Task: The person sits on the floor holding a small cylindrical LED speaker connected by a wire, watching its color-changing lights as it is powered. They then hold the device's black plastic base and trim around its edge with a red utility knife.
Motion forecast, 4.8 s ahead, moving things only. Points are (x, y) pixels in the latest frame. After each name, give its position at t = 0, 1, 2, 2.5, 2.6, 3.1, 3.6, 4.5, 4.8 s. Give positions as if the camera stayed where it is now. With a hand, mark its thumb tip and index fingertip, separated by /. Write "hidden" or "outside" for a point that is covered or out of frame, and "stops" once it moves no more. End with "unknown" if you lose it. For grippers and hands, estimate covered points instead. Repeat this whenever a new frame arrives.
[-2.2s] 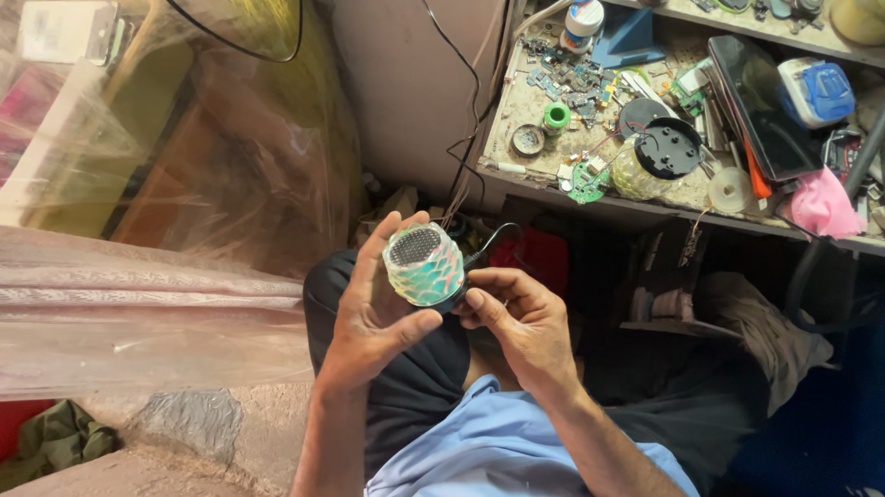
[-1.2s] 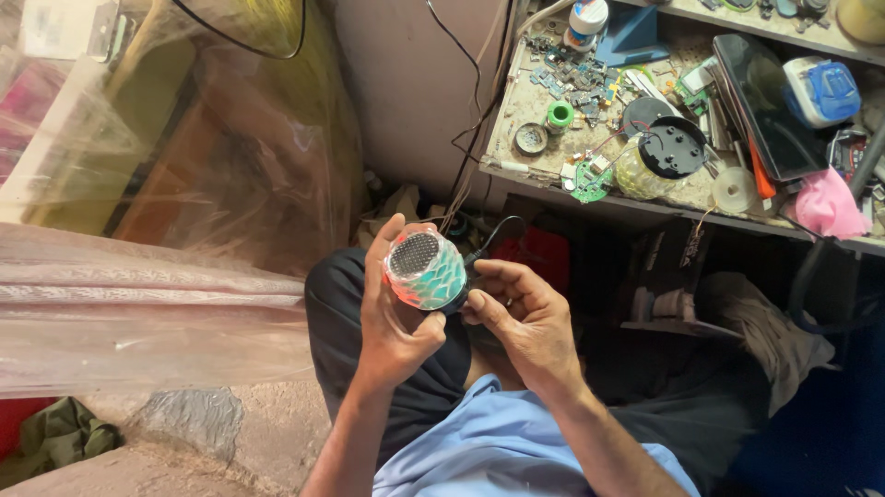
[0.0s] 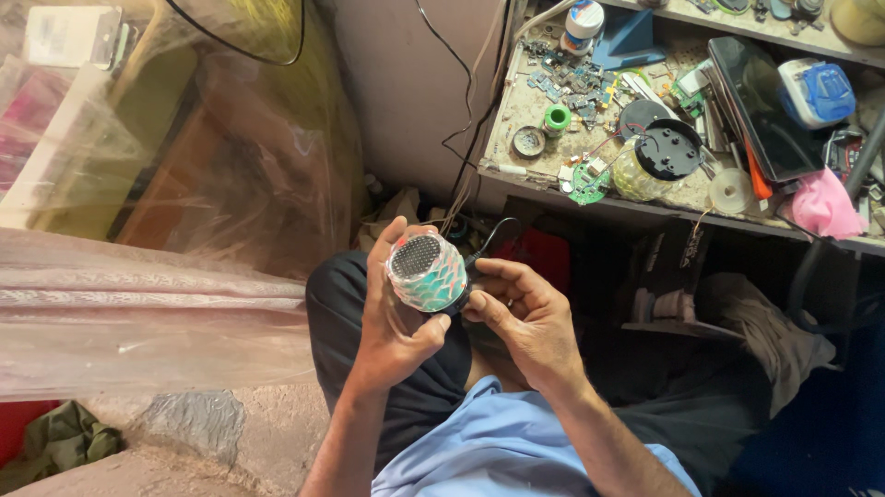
left hand: (442, 319)/(399, 224) (433, 331)/(398, 224) (422, 310)/(409, 232) (416, 303)/(400, 227) (418, 304)/(400, 229) (423, 305)/(400, 231) (421, 333)/(393, 225) (430, 331)/(395, 226) (429, 331)/(393, 225)
right hand: (478, 299)/(479, 265) (474, 305)/(472, 279) (474, 296)/(465, 292) stops

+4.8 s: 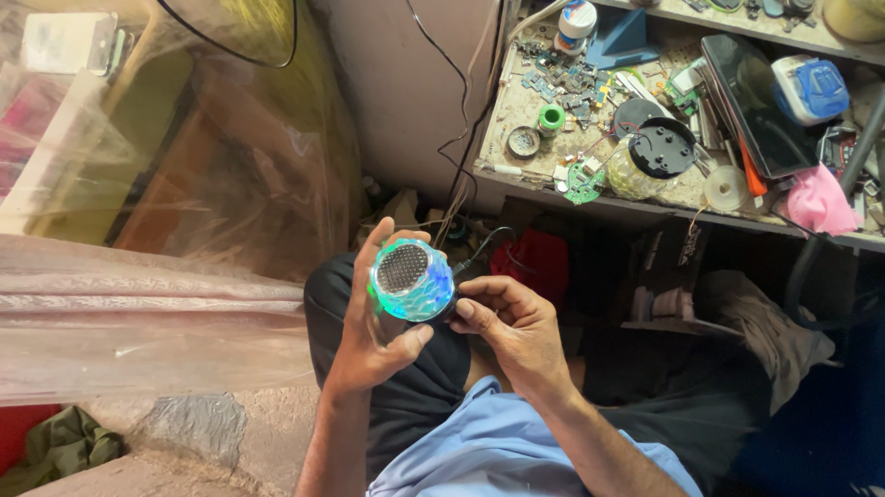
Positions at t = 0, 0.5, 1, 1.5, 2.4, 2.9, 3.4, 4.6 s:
small cylindrical LED speaker: (412, 282) (411, 282) (409, 282) (411, 280) (409, 283) (408, 284) (391, 276) (413, 307)
left hand: (424, 332)/(386, 220) (424, 333)/(384, 221) (419, 329)/(381, 221) (425, 332)/(382, 222) (417, 336)/(390, 224) (422, 333)/(390, 224) (379, 310)/(383, 221) (440, 363)/(407, 241)
right hand: (468, 306)/(462, 289) (466, 306)/(463, 290) (462, 312)/(460, 295) (466, 309)/(463, 291) (466, 309)/(467, 287) (462, 309)/(463, 285) (463, 315)/(459, 298) (459, 328)/(461, 306)

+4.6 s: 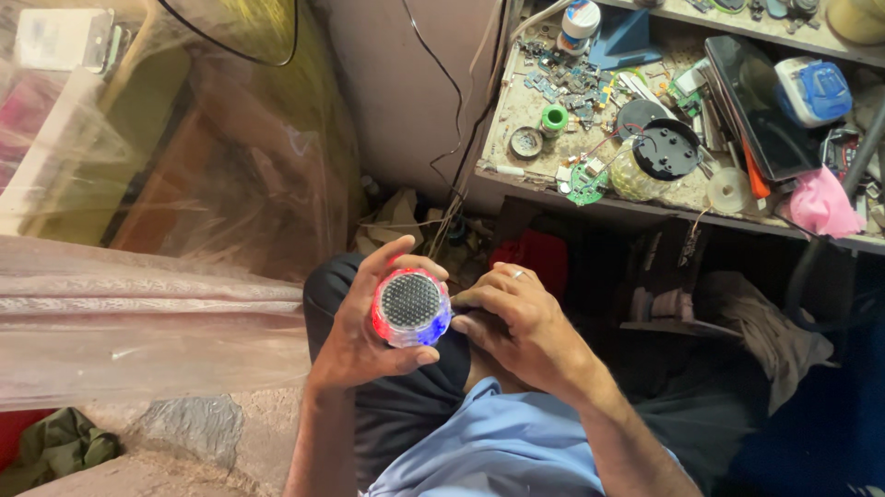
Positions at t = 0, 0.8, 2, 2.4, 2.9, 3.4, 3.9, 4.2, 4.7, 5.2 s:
small cylindrical LED speaker: (411, 306) (415, 305) (387, 272) (390, 271) (394, 272) (402, 273) (402, 272) (403, 269) (408, 270) (416, 272)
left hand: (438, 364)/(405, 238) (436, 363)/(416, 230) (388, 293)/(369, 212) (386, 286)/(372, 218) (390, 293)/(375, 222) (416, 302)/(379, 223) (426, 298)/(382, 222) (427, 297)/(380, 225) (435, 299)/(385, 226) (452, 303)/(400, 229)
right hand: (457, 328)/(459, 306) (458, 337)/(463, 311) (484, 320)/(492, 298) (444, 328)/(446, 308) (441, 330)/(441, 312) (442, 314)/(431, 317) (446, 303)/(431, 309) (450, 302)/(437, 305) (449, 301)/(441, 308) (450, 298)/(445, 307)

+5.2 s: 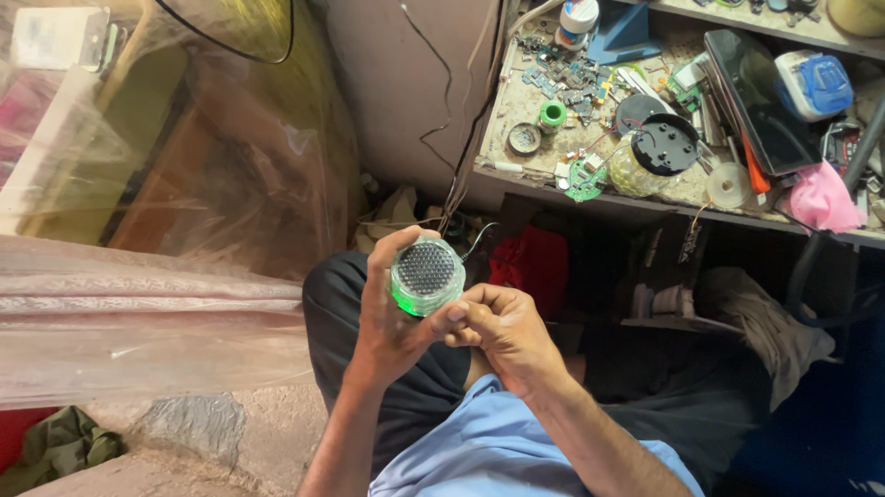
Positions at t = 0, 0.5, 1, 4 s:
small cylindrical LED speaker: (426, 275) (414, 268) (393, 257) (376, 267)
left hand: (462, 307)/(411, 232) (454, 300)/(394, 227) (428, 294)/(372, 217) (320, 275)/(370, 214)
right hand: (459, 301)/(453, 310) (460, 295)/(453, 304) (470, 294)/(472, 298) unknown

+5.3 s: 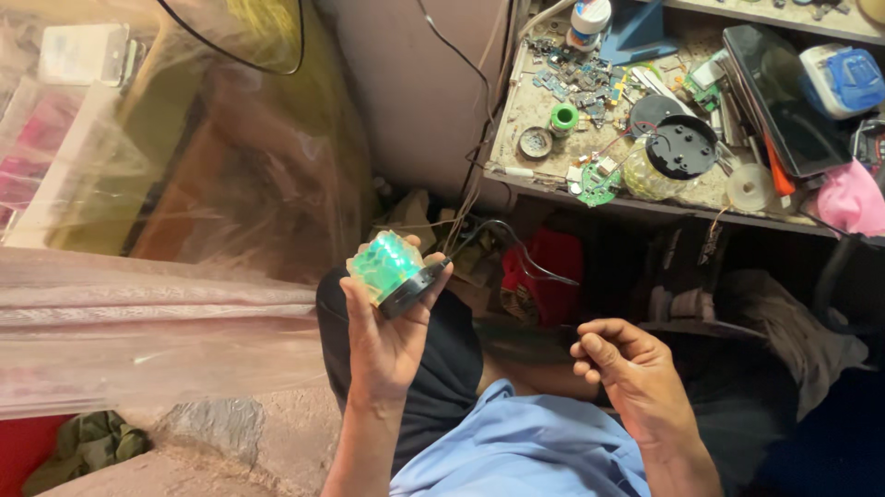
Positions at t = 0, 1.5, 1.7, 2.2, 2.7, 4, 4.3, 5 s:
small cylindrical LED speaker: (393, 273) (428, 292) (428, 291) (426, 290) (430, 290) (446, 307) (420, 290) (399, 235)
left hand: (342, 286)/(378, 240) (430, 316)/(407, 248) (439, 314)/(404, 249) (429, 307)/(402, 251) (437, 311)/(401, 248) (487, 348)/(410, 272) (430, 324)/(386, 251) (404, 258)/(382, 205)
right hand: (593, 340)/(583, 330) (484, 330)/(477, 318) (487, 334)/(476, 315) (477, 331)/(472, 315) (481, 332)/(483, 313) (488, 321)/(483, 327) (481, 315)/(467, 317) (505, 339)/(493, 343)

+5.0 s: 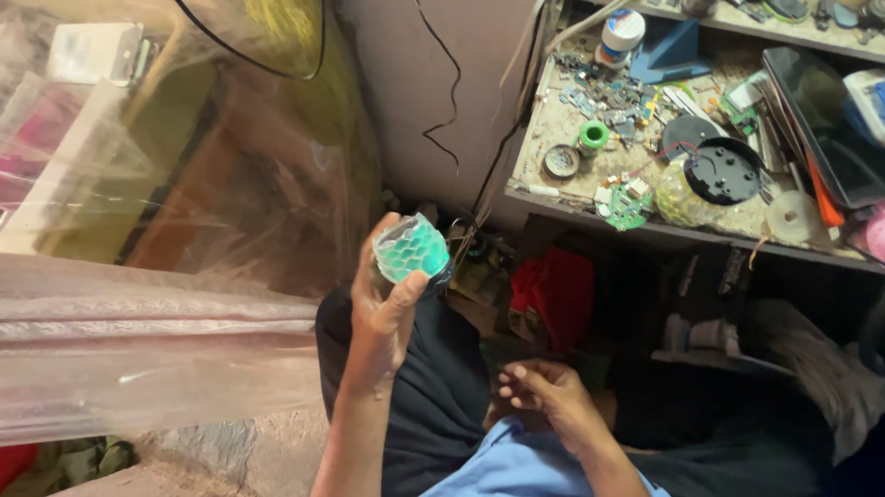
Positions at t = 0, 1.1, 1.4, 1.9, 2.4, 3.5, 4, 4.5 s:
small cylindrical LED speaker: (412, 253) (444, 238) (449, 237) (448, 240) (448, 238) (438, 242) stops
left hand: (418, 278)/(395, 221) (429, 239)/(429, 197) (421, 240)/(427, 199) (424, 249)/(428, 202) (423, 251)/(429, 204) (401, 250)/(425, 208) (400, 250)/(427, 206) (411, 256)/(427, 208)
right hand: (516, 366)/(503, 369) (481, 267)/(475, 246) (482, 270)/(482, 243) (480, 271)/(482, 244) (478, 272)/(480, 243) (466, 279)/(472, 247) (472, 273)/(475, 250) (463, 282)/(471, 253)

